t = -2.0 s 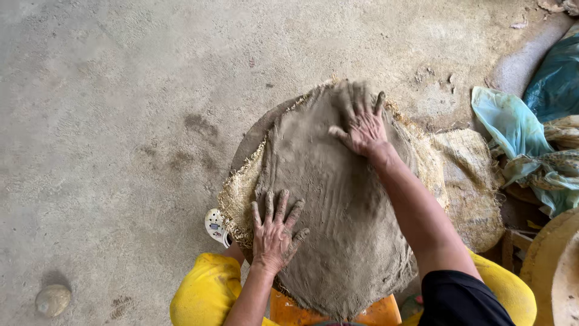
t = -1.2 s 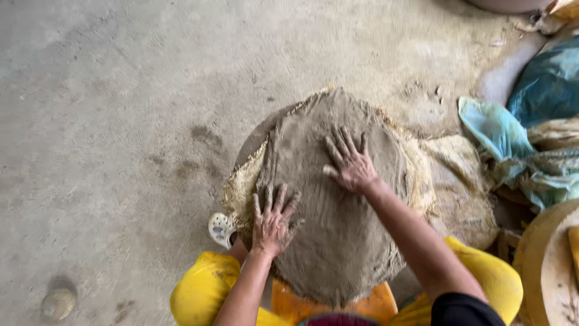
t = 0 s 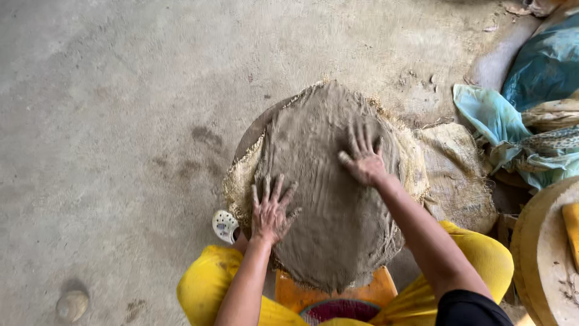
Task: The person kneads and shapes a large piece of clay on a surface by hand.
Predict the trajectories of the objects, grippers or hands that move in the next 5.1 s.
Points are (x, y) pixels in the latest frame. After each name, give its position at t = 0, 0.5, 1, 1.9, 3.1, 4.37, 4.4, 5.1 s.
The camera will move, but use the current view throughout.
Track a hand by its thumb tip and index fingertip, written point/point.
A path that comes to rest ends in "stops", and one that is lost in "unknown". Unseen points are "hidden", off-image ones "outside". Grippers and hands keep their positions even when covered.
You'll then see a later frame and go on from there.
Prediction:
left hand: (300, 215)/(295, 187) (297, 207)/(294, 183) (299, 214)/(293, 184) (299, 212)/(295, 185) (310, 201)/(286, 165) (303, 204)/(280, 176) (302, 206)/(280, 177) (249, 214)/(236, 196)
right hand: (339, 156)/(352, 127) (316, 179)/(334, 145) (328, 192)/(341, 157) (328, 209)/(345, 171) (350, 200)/(368, 172) (325, 224)/(340, 190) (325, 224)/(342, 190) (344, 219)/(360, 183)

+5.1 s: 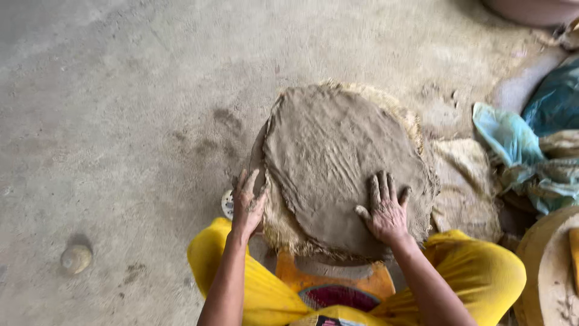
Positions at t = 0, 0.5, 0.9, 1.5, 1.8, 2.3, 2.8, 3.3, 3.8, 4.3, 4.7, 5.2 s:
round clay slab on a sack-covered turntable: (344, 170) (346, 167) (339, 169) (337, 168) (335, 168) (335, 169) (333, 171) stops
left hand: (265, 191)/(256, 171) (270, 193)/(258, 176) (269, 196)/(257, 177) (266, 199)/(255, 178) (271, 198)/(258, 178) (298, 181)/(293, 148) (306, 187)/(289, 160) (306, 194)/(285, 165) (309, 198)/(290, 170) stops
right hand: (356, 206)/(375, 175) (359, 186)/(381, 159) (349, 191)/(371, 162) (331, 207)/(346, 175) (329, 214)/(347, 180) (330, 216)/(338, 181) (315, 151)/(328, 124) (329, 176)/(337, 151) (325, 154)/(324, 124) (320, 189)/(318, 149) (314, 173)/(330, 127) (320, 144)/(319, 117)

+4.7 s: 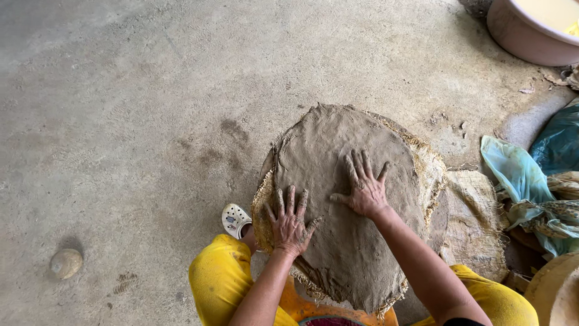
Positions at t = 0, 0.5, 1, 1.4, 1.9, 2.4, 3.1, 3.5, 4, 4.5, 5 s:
left hand: (321, 223)/(304, 192) (320, 223)/(305, 192) (318, 221)/(302, 189) (320, 218)/(304, 187) (316, 212)/(304, 183) (311, 216)/(302, 188) (312, 217)/(302, 189) (311, 216)/(301, 188) (315, 215)/(304, 186) (318, 221)/(305, 191) (320, 217)/(307, 187)
right hand: (329, 201)/(348, 155) (337, 170)/(337, 142) (346, 178)/(345, 141) (337, 168)/(351, 145) (316, 191)/(328, 165) (421, 162)/(424, 153) (418, 229)/(418, 221) (411, 281)/(409, 282) (335, 198)/(344, 184) (321, 164)/(327, 136) (326, 157)/(335, 127)

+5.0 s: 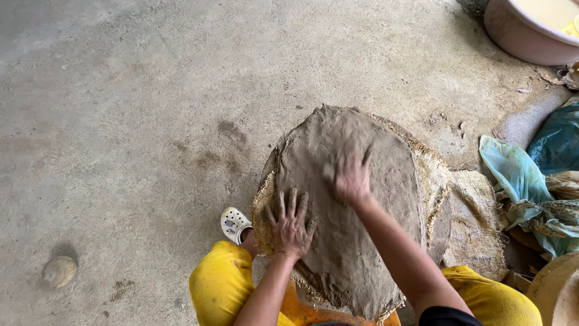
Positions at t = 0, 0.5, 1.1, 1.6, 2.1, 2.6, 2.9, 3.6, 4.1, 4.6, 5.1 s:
left hand: (318, 223)/(305, 193) (319, 221)/(306, 195) (331, 183)/(312, 143) (342, 259)/(366, 241) (320, 231)/(304, 193) (315, 222)/(305, 192) (318, 225)/(311, 199) (317, 222)/(309, 191) (321, 205)/(301, 169) (337, 197)/(319, 162) (350, 208)/(330, 173)
right hand: (324, 163)/(333, 133) (332, 188)/(336, 164) (382, 204)/(403, 185) (383, 203)/(403, 181) (342, 206)/(339, 177) (325, 207)/(323, 178) (353, 211)/(340, 184) (343, 198)/(356, 170) (362, 215)/(379, 191) (378, 211)/(394, 185) (379, 221)/(398, 193)

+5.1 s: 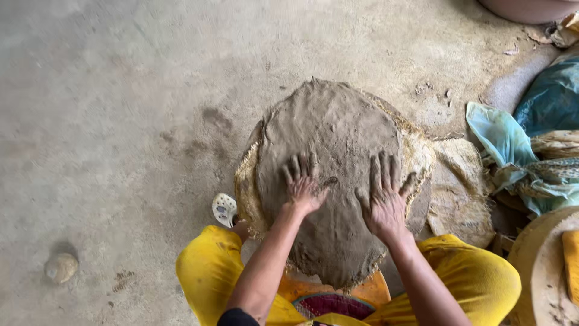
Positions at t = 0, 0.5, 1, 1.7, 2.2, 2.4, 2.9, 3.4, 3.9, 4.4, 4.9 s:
round clay slab on a sack-covered turntable: (328, 181) (333, 175) (335, 168) (335, 166) (335, 175) (338, 176) (338, 174) (343, 177) (341, 180) (340, 183) (336, 178)
left hand: (335, 182)/(312, 149) (339, 189)/(312, 158) (321, 188)/(299, 158) (327, 185)/(321, 159) (331, 191)/(319, 165) (328, 187)/(319, 162) (342, 185)/(320, 157) (338, 196)/(326, 167) (347, 211)/(330, 184) (336, 210)/(326, 182) (330, 211)/(325, 174)
right hand: (360, 191)/(377, 162) (352, 191)/(367, 165) (333, 187)/(346, 165) (331, 184)/(344, 159) (341, 183)/(355, 156) (338, 188)/(353, 165) (355, 185)/(375, 157) (352, 200)/(368, 175) (353, 201)/(369, 173) (354, 204)/(364, 184) (346, 191)/(363, 158)

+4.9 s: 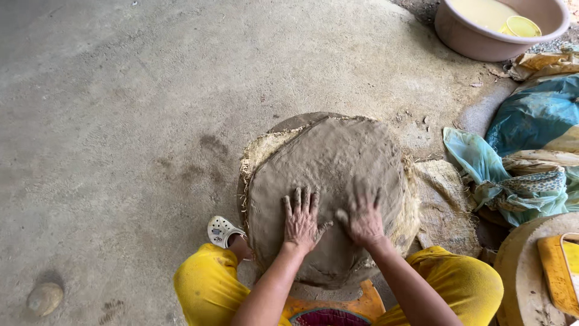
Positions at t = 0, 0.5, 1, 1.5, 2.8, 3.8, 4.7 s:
round clay slab on a sack-covered turntable: (326, 197) (327, 201) (327, 196) (327, 192) (325, 200) (322, 183) (320, 188)
left hand: (320, 229)/(315, 194) (337, 222)/(316, 187) (334, 226)/(315, 191) (347, 227)/(328, 193) (313, 223)/(291, 189) (245, 209)/(242, 199) (256, 212)/(225, 199)
right hand: (335, 209)/(350, 178) (342, 207)/(350, 191) (348, 197)/(358, 174) (350, 197)/(360, 176) (336, 205)/(348, 176) (397, 207)/(398, 201) (398, 204)/(394, 192)

